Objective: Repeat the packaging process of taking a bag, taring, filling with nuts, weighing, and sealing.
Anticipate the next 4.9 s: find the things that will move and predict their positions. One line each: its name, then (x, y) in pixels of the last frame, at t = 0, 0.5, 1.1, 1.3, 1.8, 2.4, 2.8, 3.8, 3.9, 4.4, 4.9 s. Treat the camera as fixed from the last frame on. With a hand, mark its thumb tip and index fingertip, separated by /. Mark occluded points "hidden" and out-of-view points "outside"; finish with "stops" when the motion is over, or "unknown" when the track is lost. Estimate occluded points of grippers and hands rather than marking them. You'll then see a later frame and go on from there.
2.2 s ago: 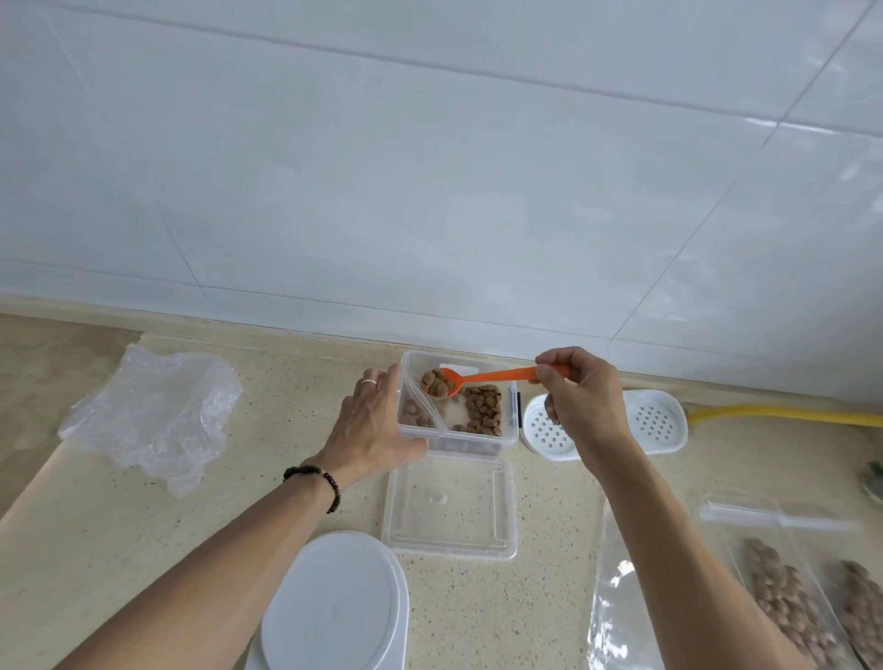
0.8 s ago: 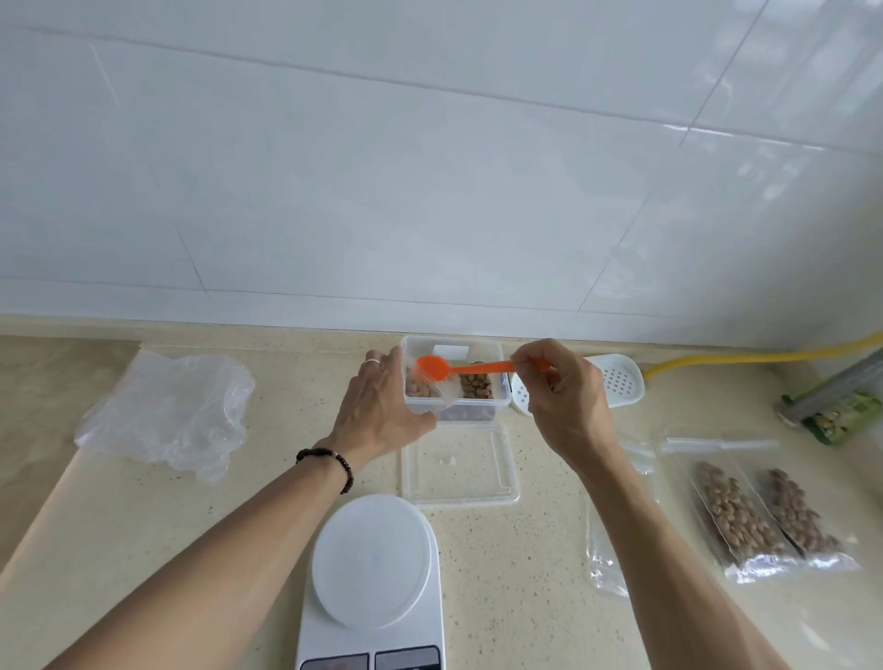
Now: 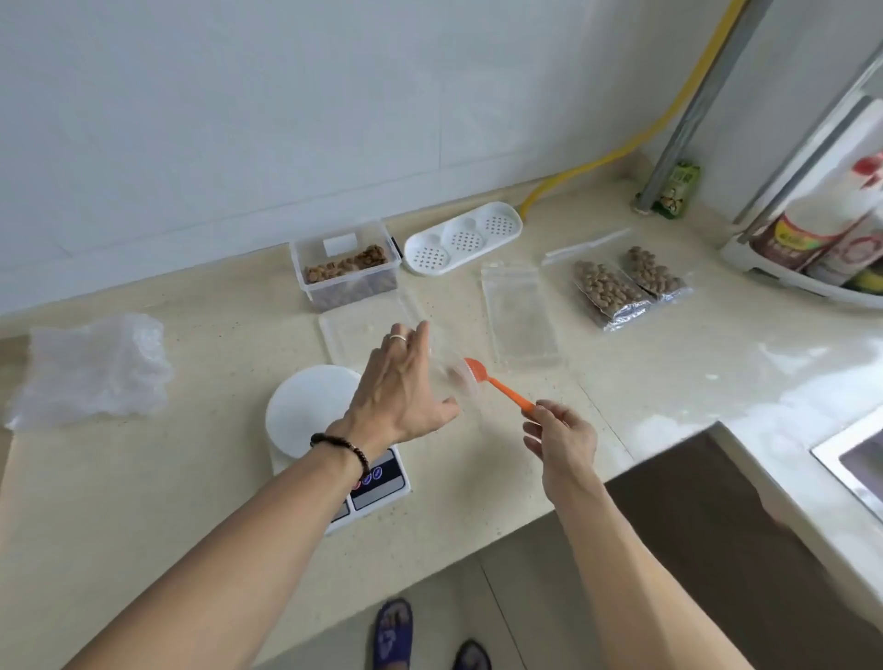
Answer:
orange plastic spoon: (508, 392) (489, 400) stops
clear zip bag: (439, 376) (412, 353) (334, 390) (335, 396) (316, 395) (312, 410) (312, 410) (346, 401) (345, 399) (341, 336) (386, 292)
left hand: (454, 399)/(429, 334) (426, 383)/(404, 316) (306, 372)/(321, 351) (309, 370)/(322, 353) (276, 410)/(269, 390) (279, 508)/(255, 467) (285, 505)/(257, 463) (381, 338)/(378, 328) (383, 335)/(384, 327) (352, 275)/(346, 291) (387, 206)/(388, 218)
right hand: (536, 414)/(534, 408) (459, 339)/(455, 364) (391, 334)/(388, 338) (401, 358)/(397, 360) (391, 367)/(398, 348) (363, 444)/(377, 399) (373, 442)/(385, 399) (399, 357)/(415, 347) (395, 363)/(404, 353) (371, 295)/(381, 298) (405, 216)/(426, 220)

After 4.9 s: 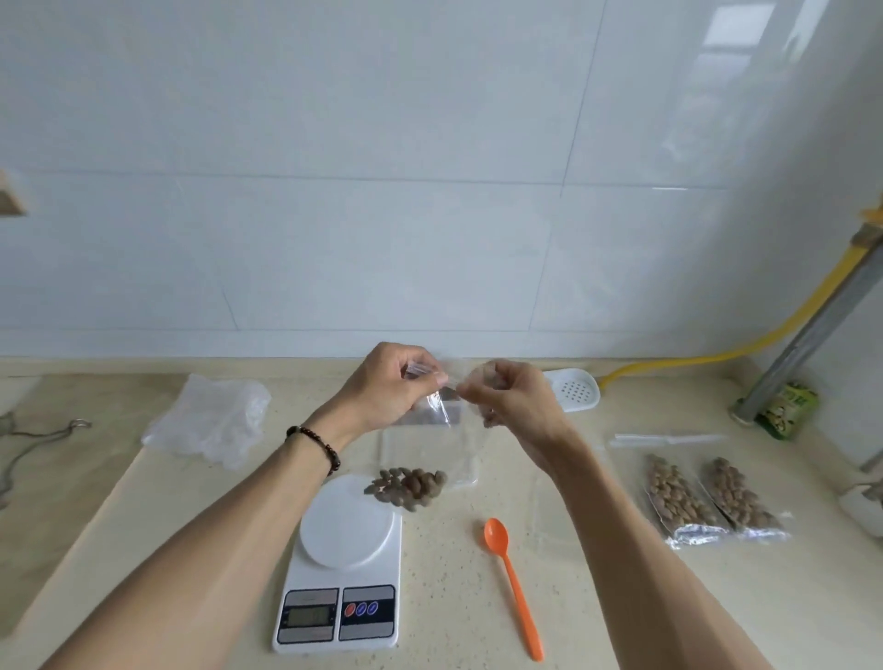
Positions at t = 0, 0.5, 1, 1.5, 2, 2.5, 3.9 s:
clear zip bag: (422, 445) (488, 421) (534, 399) (616, 408) (708, 455) (719, 481) (720, 477)
clear zip bag: (559, 508) (559, 508) (559, 508) (559, 508) (559, 508) (559, 508) (575, 482)
left hand: (446, 375)/(445, 385) (482, 355)/(479, 369) (534, 350)/(530, 360) (614, 346)/(617, 357) (679, 399)/(665, 404) (748, 509)/(716, 473) (565, 497)/(546, 467)
right hand: (458, 387)/(472, 396) (507, 357)/(504, 374) (547, 350)/(543, 364) (647, 355)/(649, 366) (727, 437)/(728, 454) (776, 495)/(769, 476) (604, 481)/(606, 456)

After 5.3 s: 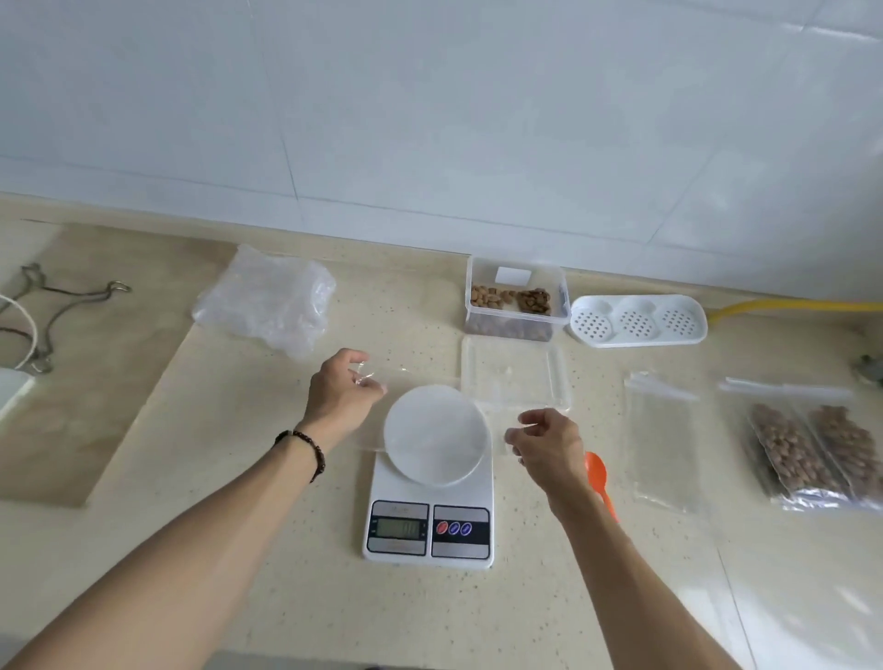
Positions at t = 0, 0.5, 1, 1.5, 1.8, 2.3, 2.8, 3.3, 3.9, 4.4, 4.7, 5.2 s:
orange plastic spoon: (606, 500) (606, 500) (606, 500) (606, 500) (606, 500) (606, 500) (608, 515) (542, 403) (520, 351) (512, 312) (502, 314) (501, 306)
clear zip bag: (435, 421) (426, 432) (426, 432) (426, 432) (426, 432) (426, 432) (426, 432) (469, 421) (493, 386) (488, 364) (477, 354) (474, 347)
left hand: (380, 384)/(369, 359) (368, 406)/(343, 383) (373, 570)/(353, 516) (378, 580)/(358, 516) (380, 581)/(359, 517) (429, 546)/(411, 489) (533, 521)/(523, 466) (505, 461)/(472, 373) (519, 427)/(493, 329) (480, 350)/(512, 329) (468, 332)/(469, 335) (493, 372)/(473, 320)
right hand: (511, 436)/(519, 421) (524, 441)/(537, 431) (475, 572)/(486, 527) (459, 574)/(467, 523) (456, 573)/(465, 524) (500, 533)/(516, 496) (628, 546)/(625, 555) (537, 424)/(553, 445) (518, 391)/(522, 387) (499, 349)/(502, 357) (496, 349)/(498, 356) (491, 340)/(487, 342)

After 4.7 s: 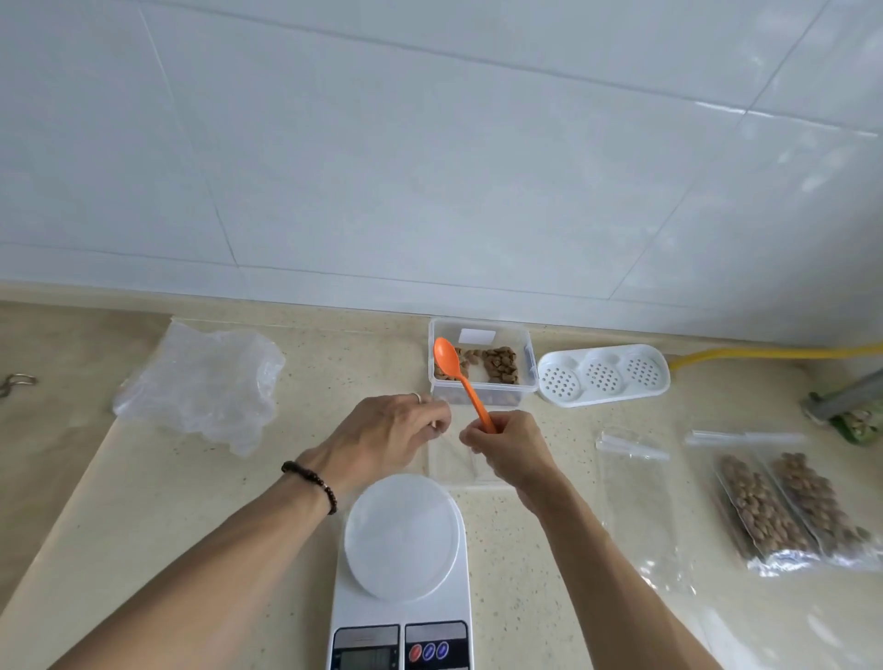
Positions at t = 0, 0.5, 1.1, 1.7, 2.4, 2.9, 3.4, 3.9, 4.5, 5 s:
orange plastic spoon: (469, 391) (468, 380) (509, 364) (491, 362) (513, 351) (509, 316) (505, 324) (512, 309) (528, 327) (488, 354)
clear zip bag: (444, 445) (441, 437) (423, 393) (408, 376) (433, 363) (454, 357) (463, 354) (459, 351) (435, 359) (412, 369)
left hand: (433, 423)/(435, 426) (463, 466)/(438, 407) (447, 416)/(420, 339) (432, 394)/(413, 334) (446, 383)/(431, 323) (469, 371)/(448, 309) (482, 371)/(455, 306) (484, 363)/(444, 301) (454, 381)/(429, 317) (433, 390)/(410, 326)
right hand: (465, 437)/(467, 444) (459, 425)/(455, 427) (530, 362)/(529, 354) (520, 356)/(507, 355) (559, 356)/(548, 350) (540, 307)/(529, 308) (544, 317)/(530, 316) (548, 296)/(535, 302) (569, 322)/(554, 321) (522, 346)/(506, 347)

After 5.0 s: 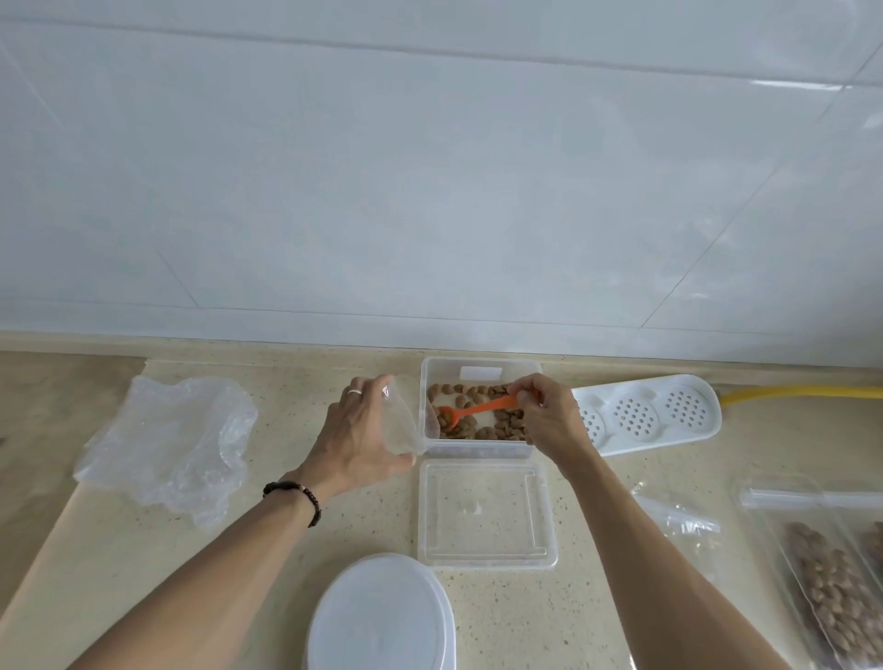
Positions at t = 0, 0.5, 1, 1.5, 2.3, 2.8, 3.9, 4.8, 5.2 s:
orange plastic spoon: (486, 406) (500, 412) (528, 365) (510, 367) (540, 403) (541, 411) (512, 370) (514, 416) (538, 388)
clear zip bag: (400, 420) (402, 416) (443, 405) (451, 403) (448, 415) (446, 413) (452, 403) (439, 411) (440, 409)
left hand: (419, 454)/(393, 374) (423, 448)/(396, 371) (457, 432)/(432, 349) (470, 428)/(436, 342) (459, 445)/(433, 364) (455, 445)/(431, 362) (464, 428)/(432, 353) (445, 439)/(420, 360) (445, 438)/(423, 358)
right hand: (529, 393)/(509, 396) (553, 406)/(535, 403) (596, 353)/(575, 352) (560, 348)/(541, 356) (577, 379)/(559, 386) (593, 413)/(577, 406) (558, 356)/(540, 362) (568, 410)/(548, 406) (597, 392)/(583, 382)

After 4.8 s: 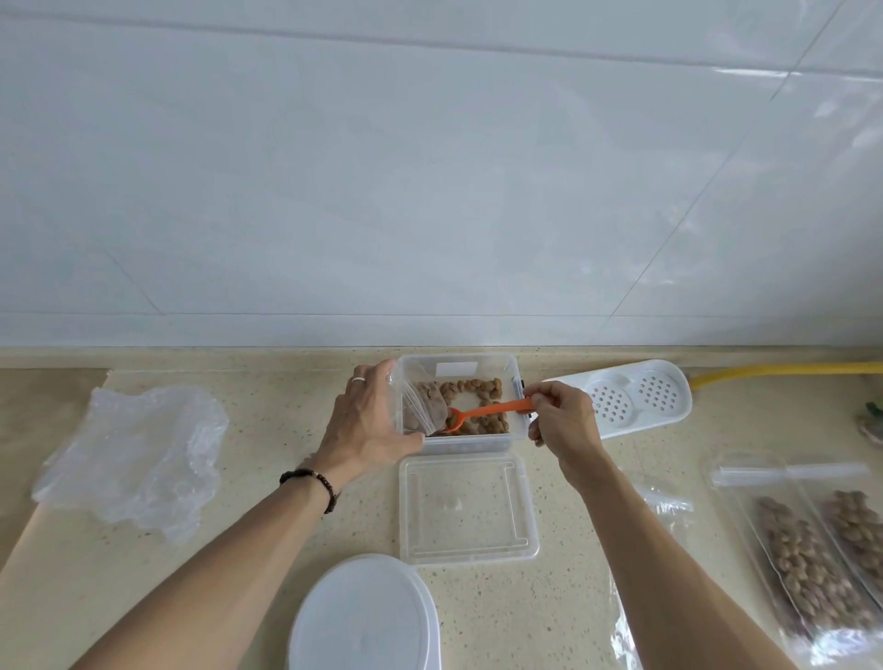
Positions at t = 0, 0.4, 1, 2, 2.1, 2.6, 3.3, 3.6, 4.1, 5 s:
orange plastic spoon: (490, 409) (513, 380) (462, 359) (615, 550) (634, 611) outside outside stops
clear zip bag: (415, 407) (416, 405) (416, 402) (465, 528) (492, 584) outside outside (395, 646) (386, 617) outside
left hand: (422, 436)/(394, 357) (422, 435)/(397, 356) (432, 424)/(395, 349) (503, 595)/(484, 450) (533, 656)/(520, 494) outside/(554, 581) outside/(453, 564) (348, 602)/(369, 580) (348, 580)/(365, 547) outside
right hand: (543, 400)/(524, 397) (571, 381)/(556, 372) (508, 342)/(488, 348) (648, 570)/(662, 575) (660, 629)/(675, 637) outside (496, 623)/(485, 636) (496, 574)/(483, 581) (506, 593)/(514, 568) outside/(427, 669)

